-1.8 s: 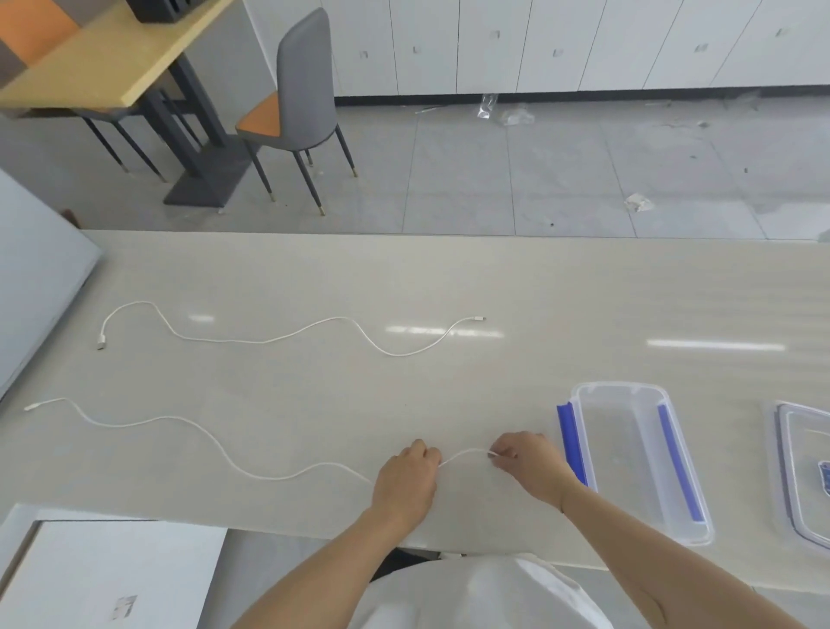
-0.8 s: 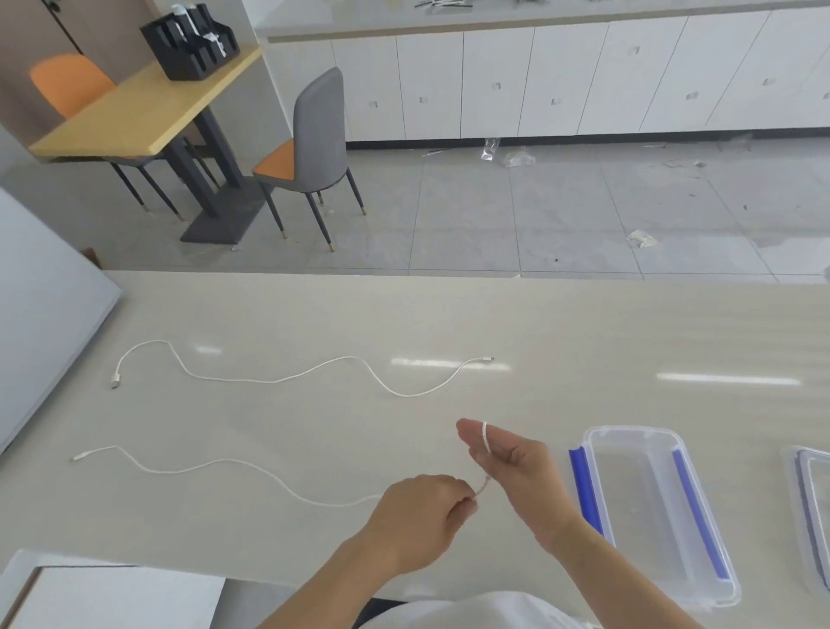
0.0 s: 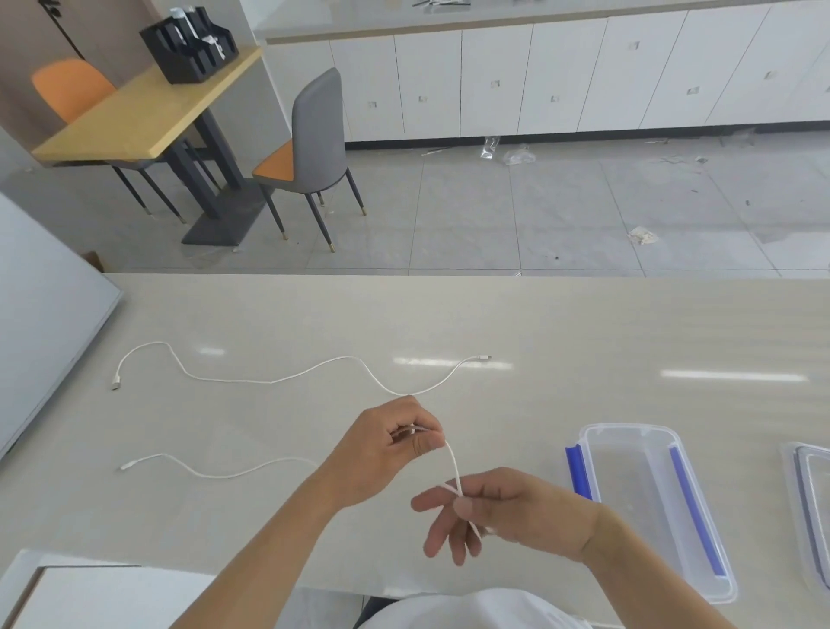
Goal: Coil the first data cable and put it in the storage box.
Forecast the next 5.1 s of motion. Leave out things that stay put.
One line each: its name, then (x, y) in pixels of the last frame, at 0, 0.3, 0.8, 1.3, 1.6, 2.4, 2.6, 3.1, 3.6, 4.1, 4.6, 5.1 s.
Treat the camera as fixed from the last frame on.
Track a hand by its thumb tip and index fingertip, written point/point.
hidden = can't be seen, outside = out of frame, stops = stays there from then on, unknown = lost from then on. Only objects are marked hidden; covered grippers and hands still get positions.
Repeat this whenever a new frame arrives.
white data cable: (447, 445) (474, 445) (454, 481) (471, 455) (502, 402) (462, 470) (477, 419) (475, 415) (453, 477) (475, 400) (466, 416) (448, 472)
left hand: (443, 434)/(440, 442) (447, 457)/(458, 472) (439, 471)/(427, 481) (437, 437)/(443, 456) (461, 468)/(469, 493) (428, 414)/(425, 430) (434, 434)/(448, 446) (446, 464)/(452, 487) (426, 446)/(414, 447) (433, 430)/(444, 453) (442, 464)/(445, 482) (414, 452)/(408, 462)
right hand: (449, 495)/(417, 501) (473, 424)/(452, 401) (462, 482)/(430, 472) (460, 464)/(422, 457) (477, 417)/(467, 379) (448, 489)/(416, 495) (458, 443)/(423, 420) (472, 462)/(442, 397) (435, 497)/(420, 491) (444, 427)/(430, 386) (464, 472)/(437, 398) (427, 484)/(431, 505)

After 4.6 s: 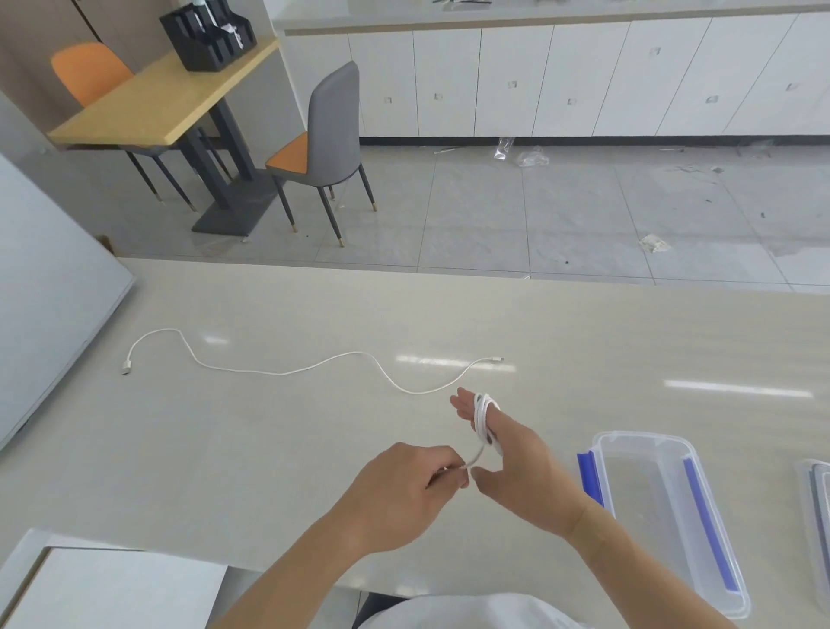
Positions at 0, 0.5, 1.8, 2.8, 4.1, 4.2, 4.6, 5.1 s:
white data cable: (482, 418) (463, 474) (483, 454) (466, 456) (472, 456) (474, 452) (473, 457) (472, 460)
left hand: (460, 465)/(462, 483) (434, 452)/(428, 461) (471, 452)/(488, 460) (459, 448)/(462, 455) (468, 465)/(463, 433) (472, 467)/(460, 439) (438, 438)/(442, 437) (447, 450)/(468, 431)
right hand: (480, 474)/(455, 398) (446, 485)/(449, 505) (481, 436)/(492, 472) (473, 441)/(465, 446) (478, 438)/(462, 446) (479, 435)/(459, 443) (476, 444)/(462, 447) (478, 444)/(458, 442)

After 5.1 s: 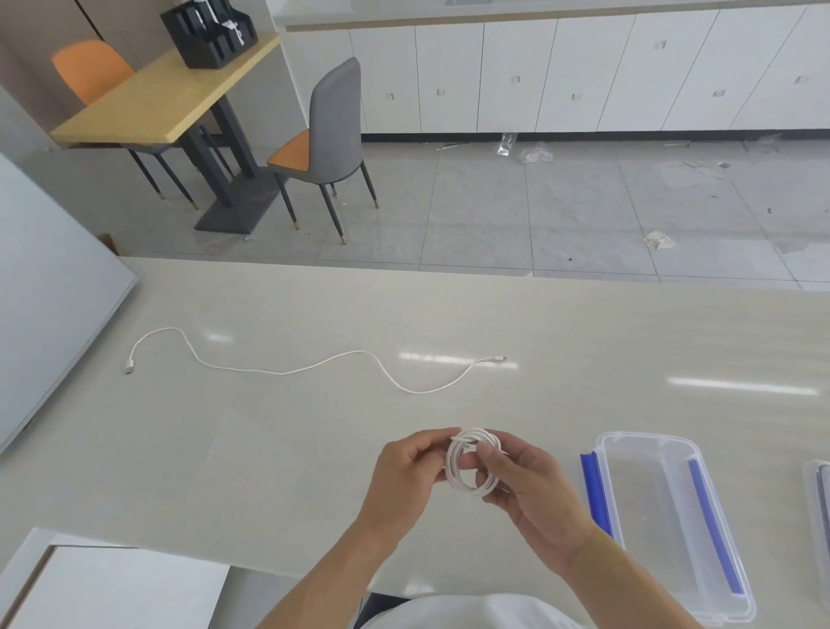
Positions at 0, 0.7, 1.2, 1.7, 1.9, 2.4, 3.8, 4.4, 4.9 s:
white data cable: (473, 462) (470, 468) (466, 469) (459, 487) (471, 505) (517, 505) (628, 466) (638, 463) (642, 467)
left hand: (449, 452)/(469, 433) (464, 478)/(458, 426) (475, 474)/(476, 449) (449, 479)/(440, 480) (451, 490)/(447, 498) (505, 497)/(508, 483) (614, 474)/(613, 474) (639, 467)/(632, 457) (586, 453)/(584, 439)
right hand: (480, 446)/(460, 444) (475, 449)/(466, 445) (476, 458)/(464, 454) (464, 478)/(459, 478) (472, 491)/(463, 489) (530, 517)/(524, 491) (653, 486)/(650, 460) (651, 491)/(658, 456) (667, 483)/(657, 466)

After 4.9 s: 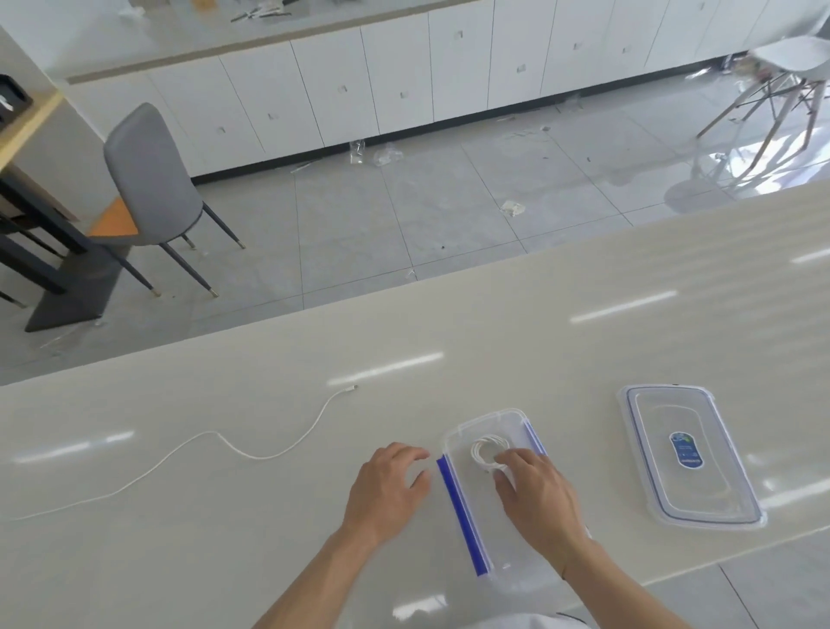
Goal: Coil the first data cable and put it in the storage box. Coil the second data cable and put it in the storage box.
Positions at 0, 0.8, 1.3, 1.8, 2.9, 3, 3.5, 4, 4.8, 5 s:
white data cable: (145, 473) (145, 473) (145, 473) (143, 483) (101, 589) (107, 606) (244, 507) (275, 471) (255, 531) (263, 507)
left hand: (427, 466)/(428, 450) (244, 476)/(246, 464) (303, 427)/(297, 419) (283, 426)/(287, 425) (210, 538)/(225, 544) (202, 536)/(214, 544) (132, 515)/(132, 513) (191, 503)/(183, 529) (138, 493)/(132, 497) (143, 474)/(148, 492)
right hand: (500, 466)/(494, 451) (342, 448)/(344, 433) (346, 395)/(336, 384) (334, 416)/(336, 418) (206, 489)/(198, 472) (227, 482)/(215, 472) (186, 554)/(154, 559) (161, 490)/(155, 469) (161, 551)/(148, 553) (135, 520)/(120, 525)

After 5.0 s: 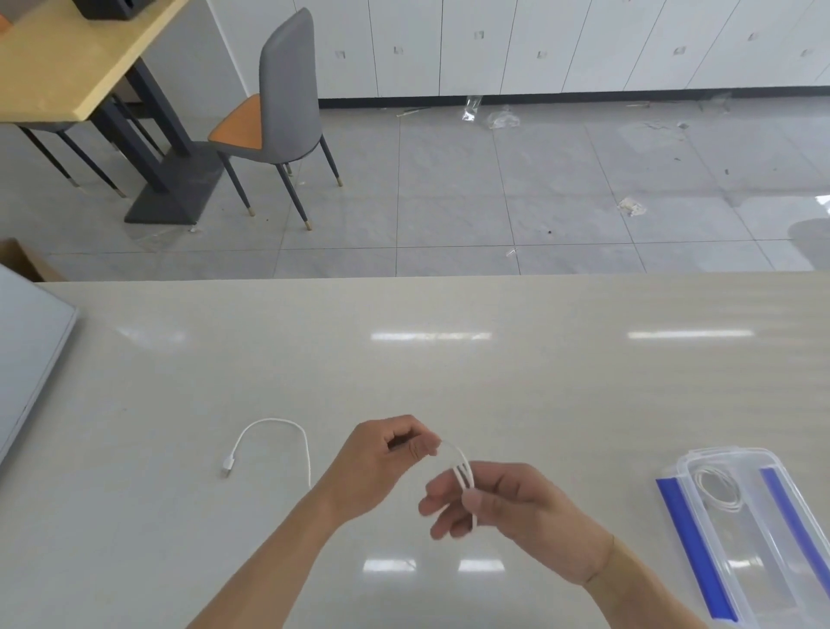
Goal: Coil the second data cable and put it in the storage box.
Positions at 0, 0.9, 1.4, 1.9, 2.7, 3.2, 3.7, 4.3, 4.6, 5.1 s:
white data cable: (466, 480) (469, 498) (479, 453) (478, 454) (492, 433) (479, 448) (468, 503) (474, 482) (472, 489) (461, 496)
left hand: (441, 435)/(436, 453) (447, 484)/(433, 494) (448, 470)/(461, 492) (453, 498)/(450, 511) (454, 464)/(465, 488) (459, 492)/(456, 512) (432, 480)/(427, 484) (450, 477)/(475, 456) (462, 499)/(479, 473) (461, 502)/(474, 488)
right hand: (456, 488)/(429, 486) (461, 518)/(456, 517) (461, 468)/(437, 453) (478, 489)/(460, 461) (481, 442)/(449, 424) (483, 500)/(450, 446) (457, 516)/(453, 531) (475, 469)/(464, 498) (469, 473)/(469, 506) (454, 504)/(461, 532)

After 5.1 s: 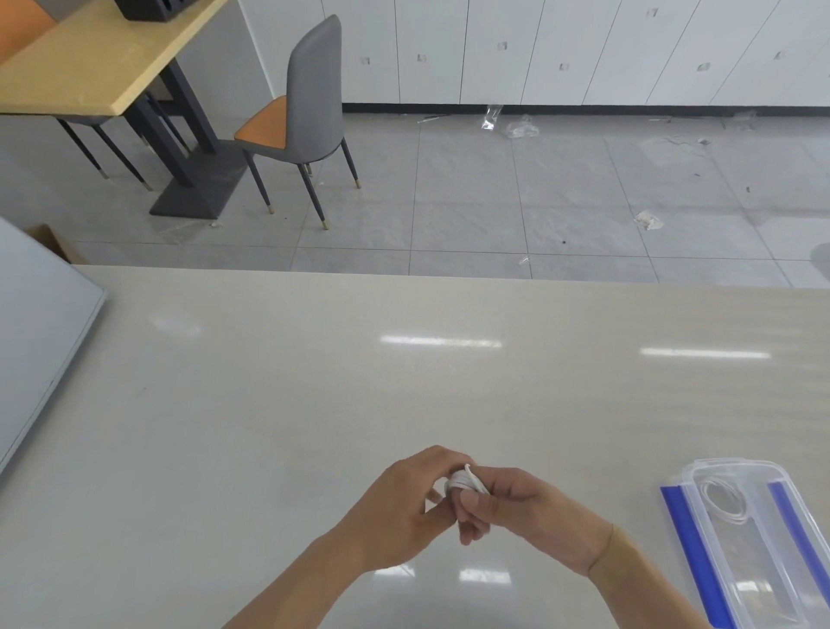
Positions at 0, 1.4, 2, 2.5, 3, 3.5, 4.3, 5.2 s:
white data cable: (464, 485) (455, 486) (451, 495) (460, 495) (459, 510) (468, 485) (510, 521) (759, 580)
left hand: (465, 488)/(478, 475) (445, 467)/(443, 459) (448, 489)/(450, 452) (466, 495)/(467, 464) (433, 480)/(451, 481) (428, 456)/(438, 461) (495, 502)/(489, 496) (740, 569)/(730, 559)
right hand: (458, 488)/(464, 515) (457, 471)/(456, 502) (454, 477)/(450, 500) (470, 475)/(469, 503) (464, 499)/(463, 520) (477, 473)/(466, 489) (515, 516)/(503, 525) (784, 588)/(769, 573)

